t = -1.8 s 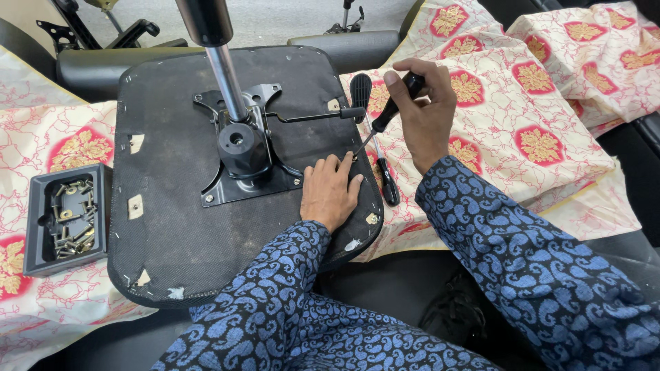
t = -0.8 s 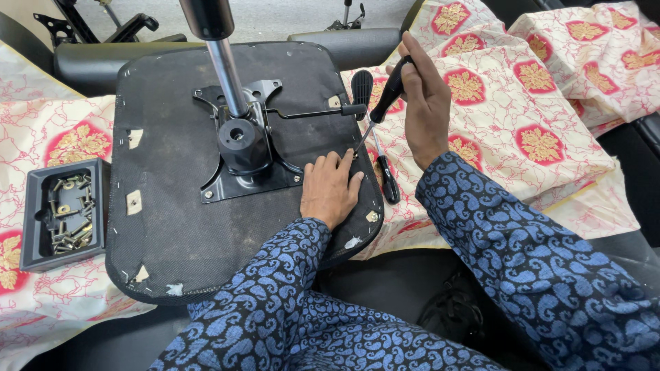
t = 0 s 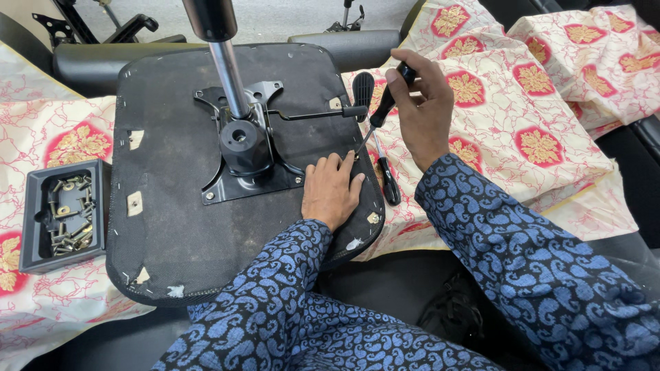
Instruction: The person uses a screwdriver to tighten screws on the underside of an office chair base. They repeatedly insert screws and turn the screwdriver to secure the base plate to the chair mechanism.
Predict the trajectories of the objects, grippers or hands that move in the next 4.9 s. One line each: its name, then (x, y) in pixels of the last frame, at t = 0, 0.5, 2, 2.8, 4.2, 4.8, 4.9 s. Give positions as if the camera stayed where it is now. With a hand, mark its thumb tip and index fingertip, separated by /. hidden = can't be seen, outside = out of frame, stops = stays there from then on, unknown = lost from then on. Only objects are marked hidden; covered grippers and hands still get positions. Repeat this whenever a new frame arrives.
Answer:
right hand: (389, 73)/(395, 52) (396, 73)/(398, 49) (402, 70)/(398, 50) (396, 72)/(397, 44) (397, 75)/(402, 56) (388, 77)/(396, 55) (393, 72)/(397, 52)

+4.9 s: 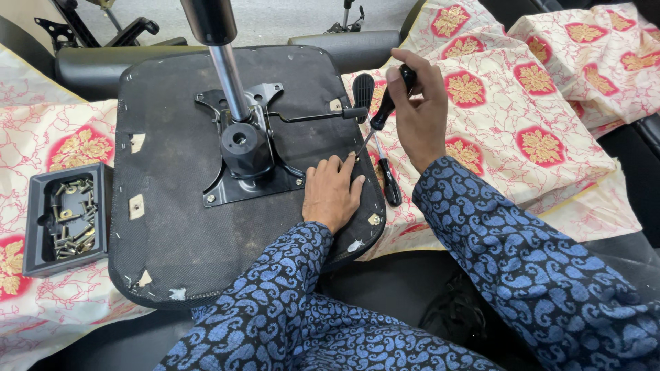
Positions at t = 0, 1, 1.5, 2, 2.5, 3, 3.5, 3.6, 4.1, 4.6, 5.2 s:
large black-handled screwdriver: (385, 110) (383, 111) (384, 113) (386, 116) (381, 113) (387, 119) (426, 131) (411, 146) (390, 162) stops
left hand: (362, 178)/(352, 153) (361, 179)/(352, 154) (361, 178)/(352, 154) (362, 179)/(352, 154) (361, 179)/(353, 154) (361, 179)/(353, 154) (361, 179)/(353, 154) (361, 180)/(353, 154) (349, 164)/(338, 150) (200, 150)/(206, 147) (45, 215)/(51, 215)
right hand: (392, 74)/(395, 54) (399, 74)/(395, 54) (393, 82)/(394, 61) (404, 82)/(403, 63) (390, 85)/(395, 58) (386, 94)/(400, 78) (435, 135)/(449, 137) (411, 159)/(425, 157) (407, 142)/(411, 136) (231, 121)/(229, 114) (97, 182)/(87, 168)

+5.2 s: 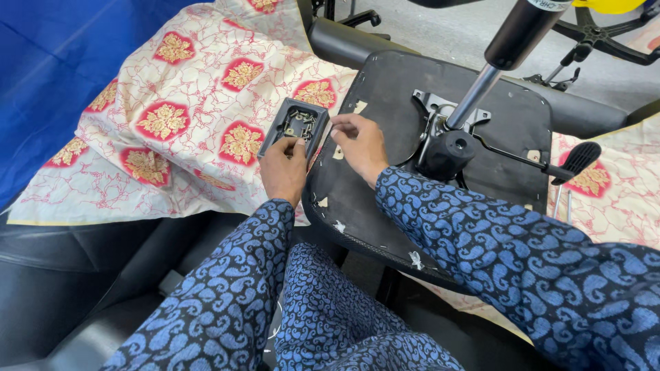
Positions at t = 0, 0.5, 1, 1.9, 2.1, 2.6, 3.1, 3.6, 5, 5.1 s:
small metal screw: hidden hidden hidden (321, 129) (334, 129) (467, 138) (559, 154) (551, 142) (538, 145) (537, 145)
left hand: (300, 140)/(298, 142) (292, 141)/(289, 132) (285, 140)/(286, 131) (315, 121)/(317, 126) (329, 122)/(335, 129) (405, 135)/(404, 148) (473, 191)/(456, 182) (511, 213)/(524, 180) (514, 214)/(510, 180) (514, 213)/(509, 179)
right hand: (335, 132)/(333, 120) (305, 142)/(306, 125) (308, 145)/(308, 127) (318, 132)/(319, 117) (335, 131)/(334, 119) (467, 145)/(469, 137) (557, 156)/(560, 151) (553, 143)/(552, 138) (540, 149)/(537, 147) (536, 149)/(537, 148)

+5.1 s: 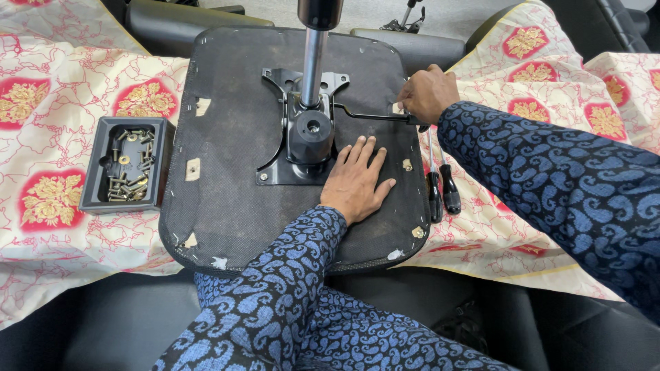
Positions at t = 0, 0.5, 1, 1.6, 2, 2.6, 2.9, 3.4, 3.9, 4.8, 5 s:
large black-handled screwdriver: (447, 175) (447, 175) (447, 175) (447, 175) (447, 175) (467, 159) (488, 132) (461, 66) (454, 64) (437, 73) (431, 78)
right hand: (400, 105)/(402, 104) (399, 104)/(401, 101) (397, 105)/(406, 102) (390, 108)/(408, 93) (482, 116)/(487, 114) (467, 163)/(485, 163) (510, 107)/(539, 94) (484, 35)/(508, 8) (473, 32)/(490, 8) (446, 54)/(455, 29) (431, 63)/(437, 37)

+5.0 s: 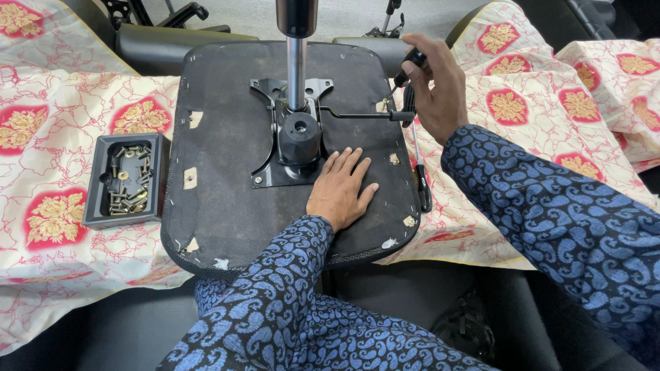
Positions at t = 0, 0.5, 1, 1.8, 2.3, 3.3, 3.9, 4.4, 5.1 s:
large black-handled screwdriver: (403, 76) (412, 72) (422, 77) (426, 60) (424, 60) (420, 53) (425, 52) (423, 49) (416, 52)
left hand: (375, 186)/(366, 159) (375, 166)/(367, 146) (402, 127)/(380, 101) (402, 139)/(379, 99) (400, 139)/(378, 106) (396, 144)/(379, 97) (393, 150)/(379, 104) (378, 164)/(380, 120) (370, 176)/(362, 147)
right hand: (404, 63)/(406, 38) (419, 58)/(422, 30) (424, 59)/(433, 32) (435, 38)/(448, 15) (433, 37)/(445, 15) (423, 30)/(431, 4) (423, 13)/outside (433, 8)/outside (409, 23)/outside

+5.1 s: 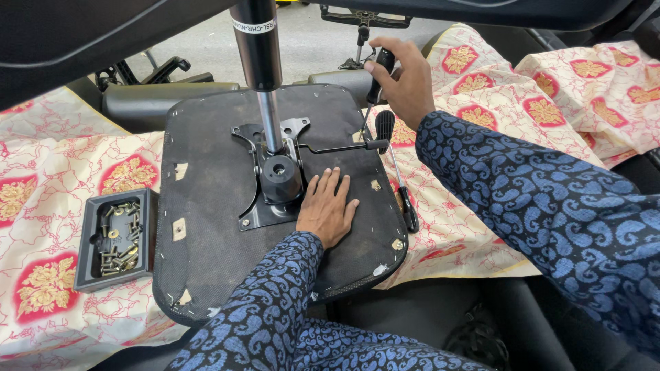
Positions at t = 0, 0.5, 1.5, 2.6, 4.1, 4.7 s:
right hand: (368, 65)/(372, 40) (371, 63)/(375, 43) (374, 67)/(376, 44) (378, 56)/(376, 34) (378, 57)/(382, 43) (378, 57)/(384, 33)

